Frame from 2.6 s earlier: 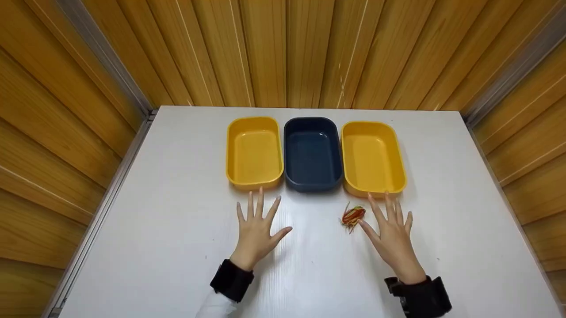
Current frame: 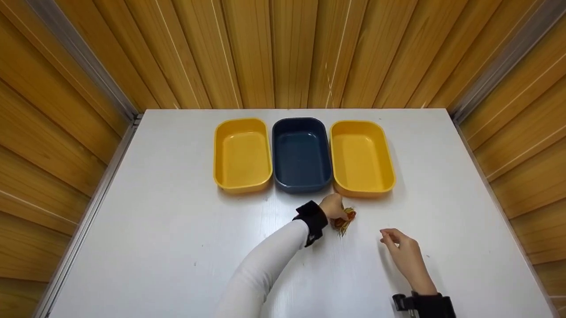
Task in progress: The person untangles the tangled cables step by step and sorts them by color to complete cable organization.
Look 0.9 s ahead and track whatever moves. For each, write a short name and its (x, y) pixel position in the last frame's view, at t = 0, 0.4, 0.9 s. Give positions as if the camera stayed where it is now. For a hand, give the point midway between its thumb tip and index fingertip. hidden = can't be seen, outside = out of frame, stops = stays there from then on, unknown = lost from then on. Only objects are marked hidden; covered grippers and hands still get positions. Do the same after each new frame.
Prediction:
bundle of red, yellow and green cables: hidden (341, 216) (330, 202)

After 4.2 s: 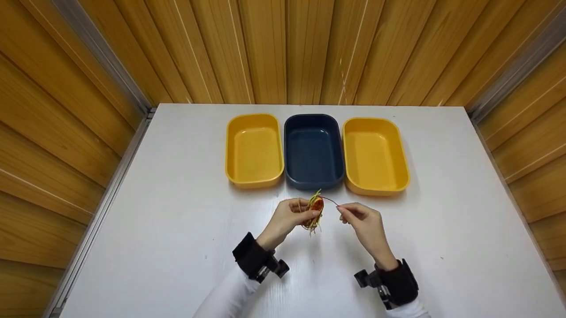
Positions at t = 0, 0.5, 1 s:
right hand: (343, 212) (355, 205) (367, 202)

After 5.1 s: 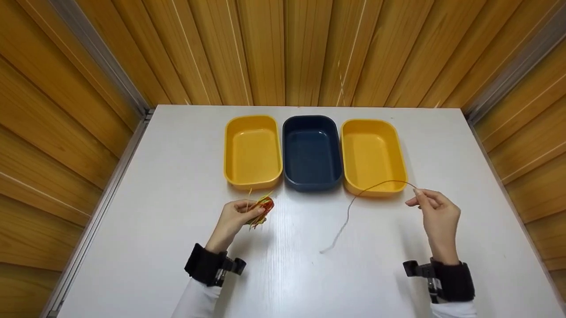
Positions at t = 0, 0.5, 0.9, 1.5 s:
thin red cable: (358, 195) (366, 182) (377, 164) (389, 143)
right hand: (419, 193) (429, 177) (440, 156) (445, 133)

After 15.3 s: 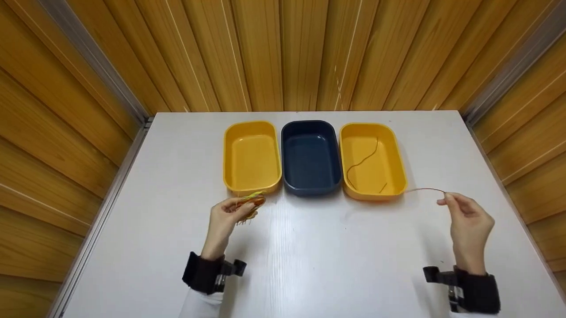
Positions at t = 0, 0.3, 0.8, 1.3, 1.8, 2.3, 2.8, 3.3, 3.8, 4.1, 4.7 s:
bundle of red, yellow and green cables: (249, 205) (253, 206) (255, 207) (258, 211) (259, 214) (259, 216) stops
thin red cable: (392, 193) (386, 192) (383, 194) (378, 177) (388, 180) (392, 163) (402, 151) (392, 151) (377, 161) (371, 170) (369, 173)
left hand: (261, 203) (260, 206) (261, 209) (265, 212) (267, 215) (266, 218) stops
right hand: (446, 193) (444, 193) (434, 192) (433, 190) (439, 187) (446, 177) (450, 165) (428, 167) (404, 180) (394, 190) (387, 197)

